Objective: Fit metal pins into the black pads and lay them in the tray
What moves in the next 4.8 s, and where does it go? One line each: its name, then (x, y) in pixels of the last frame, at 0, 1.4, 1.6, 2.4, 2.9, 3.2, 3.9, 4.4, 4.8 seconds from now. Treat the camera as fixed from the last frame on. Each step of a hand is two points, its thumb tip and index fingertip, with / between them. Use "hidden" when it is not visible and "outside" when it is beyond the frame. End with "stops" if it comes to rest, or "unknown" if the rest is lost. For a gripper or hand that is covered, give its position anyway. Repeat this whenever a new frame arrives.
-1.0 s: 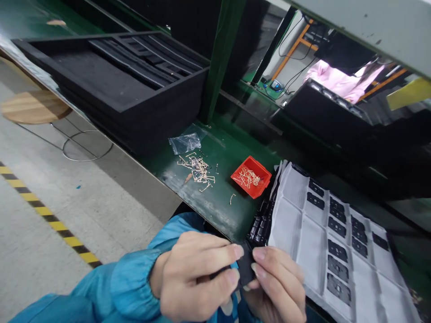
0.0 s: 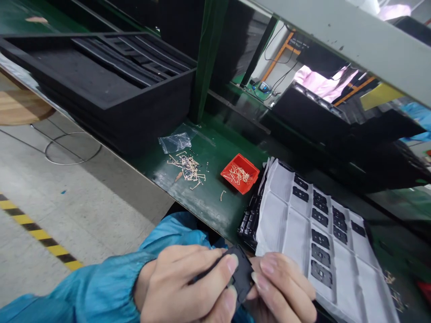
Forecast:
black pad with cutouts: (239, 274) (255, 294) (253, 283) (226, 246) (225, 241) (224, 241) (228, 241) (229, 241) (226, 238)
left hand: (228, 286)/(255, 286) (235, 320)/(256, 293) (246, 316)/(255, 298) (223, 221)/(216, 237) (215, 220)/(212, 237) (212, 220)/(220, 238) (222, 222)/(223, 235) (216, 227)/(226, 221) (218, 226)/(224, 218)

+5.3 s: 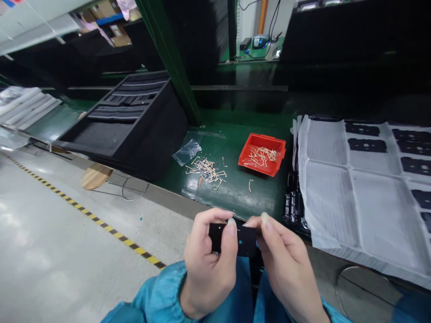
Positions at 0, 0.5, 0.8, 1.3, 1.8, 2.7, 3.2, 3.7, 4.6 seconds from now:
black pad with cutouts: (236, 240) (232, 132) (257, 113) (257, 113) (257, 113) (257, 113) (257, 113) (257, 113) hidden
black pad with cutouts: (366, 144) (366, 144) (366, 144) (366, 144) (366, 144) (366, 144) (366, 144) (366, 144) (268, 192)
thin pale bent pin strip: (249, 185) (249, 185) (246, 183) (240, 184) (244, 147) hidden hidden hidden hidden
thin dark metal pin: hidden hidden hidden (222, 155) (217, 148) (243, 156) (244, 156) (245, 155) hidden
left hand: (228, 219)/(231, 214) (233, 129)/(230, 134) (252, 110)/(248, 106) (228, 158)/(227, 157) (221, 146)/(225, 153) (240, 151)/(235, 152) unknown
right hand: (260, 220)/(243, 237) (254, 188)/(256, 185) (247, 180)/(247, 185) (242, 179)/(244, 186) (247, 148)/(247, 149) (240, 167)/(233, 168) (240, 165)/(237, 164) (253, 152)/(246, 163) (290, 204)/(278, 207)

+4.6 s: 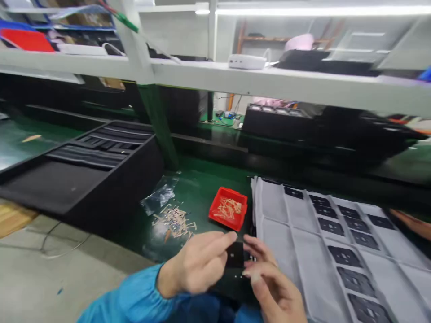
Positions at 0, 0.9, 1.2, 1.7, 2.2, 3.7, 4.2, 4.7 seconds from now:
black pad with cutouts: (234, 255) (210, 272) (212, 275) (217, 279) (216, 284) outside outside outside
left hand: (222, 255)/(236, 267) (203, 273)/(212, 268) (203, 279)/(215, 268) (193, 269)/(205, 276) (191, 273)/(199, 250) unknown
right hand: (248, 277)/(241, 278) (214, 267)/(212, 274) (215, 270)/(214, 275) (215, 277)/(223, 262) (222, 277)/(227, 264) outside outside outside

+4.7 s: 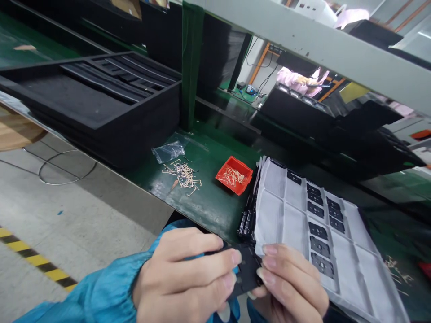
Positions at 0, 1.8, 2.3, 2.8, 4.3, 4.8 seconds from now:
black pad with cutouts: (244, 267) (249, 270) (245, 262) (247, 253) (231, 147) (247, 155)
right hand: (256, 273)/(257, 284) (254, 264)/(256, 265) (276, 266)/(303, 286) (264, 259)/(265, 258) (200, 216)/(196, 213) (191, 211)/(186, 213)

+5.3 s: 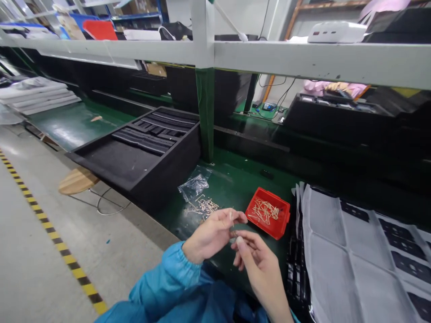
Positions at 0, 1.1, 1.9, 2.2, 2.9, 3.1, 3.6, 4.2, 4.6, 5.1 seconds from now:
black pad with cutouts: (354, 212) (354, 212) (354, 212) (359, 210) (335, 252) (302, 305) (245, 300) (250, 312) (251, 318) outside
thin dark metal pin: (233, 224) (253, 244) (265, 227) hidden hidden hidden hidden hidden hidden hidden
left hand: (238, 216)/(238, 225) (258, 239)/(256, 240) (272, 199)/(273, 196) (380, 207)/(379, 197) (337, 250)/(347, 251) outside (256, 311)/(253, 286) (261, 319)/(263, 311) outside/(264, 316) (260, 312)/outside
right hand: (238, 239)/(232, 234) (252, 249)/(246, 247) (270, 227)/(260, 231) (258, 248)/(247, 249) outside outside (264, 310)/(262, 312) (271, 317)/outside outside outside

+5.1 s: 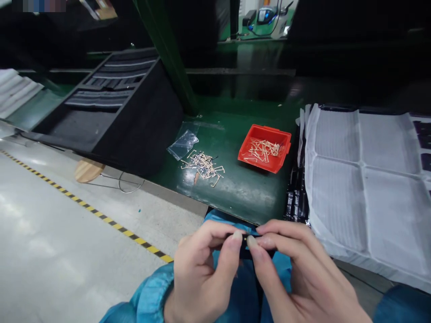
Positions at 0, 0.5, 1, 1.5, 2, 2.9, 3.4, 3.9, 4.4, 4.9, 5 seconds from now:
black pad with cutouts: (245, 244) (240, 231) (244, 235) (255, 250) outside outside hidden (277, 293) (244, 93) (255, 94) (255, 94)
left hand: (237, 232)/(245, 241) (222, 213)/(223, 224) (242, 219)/(229, 232) (243, 229)/(248, 241) unknown
right hand: (257, 246)/(255, 249) (265, 249)/(268, 233) (266, 244)/(267, 255) (281, 248)/(278, 241) unknown

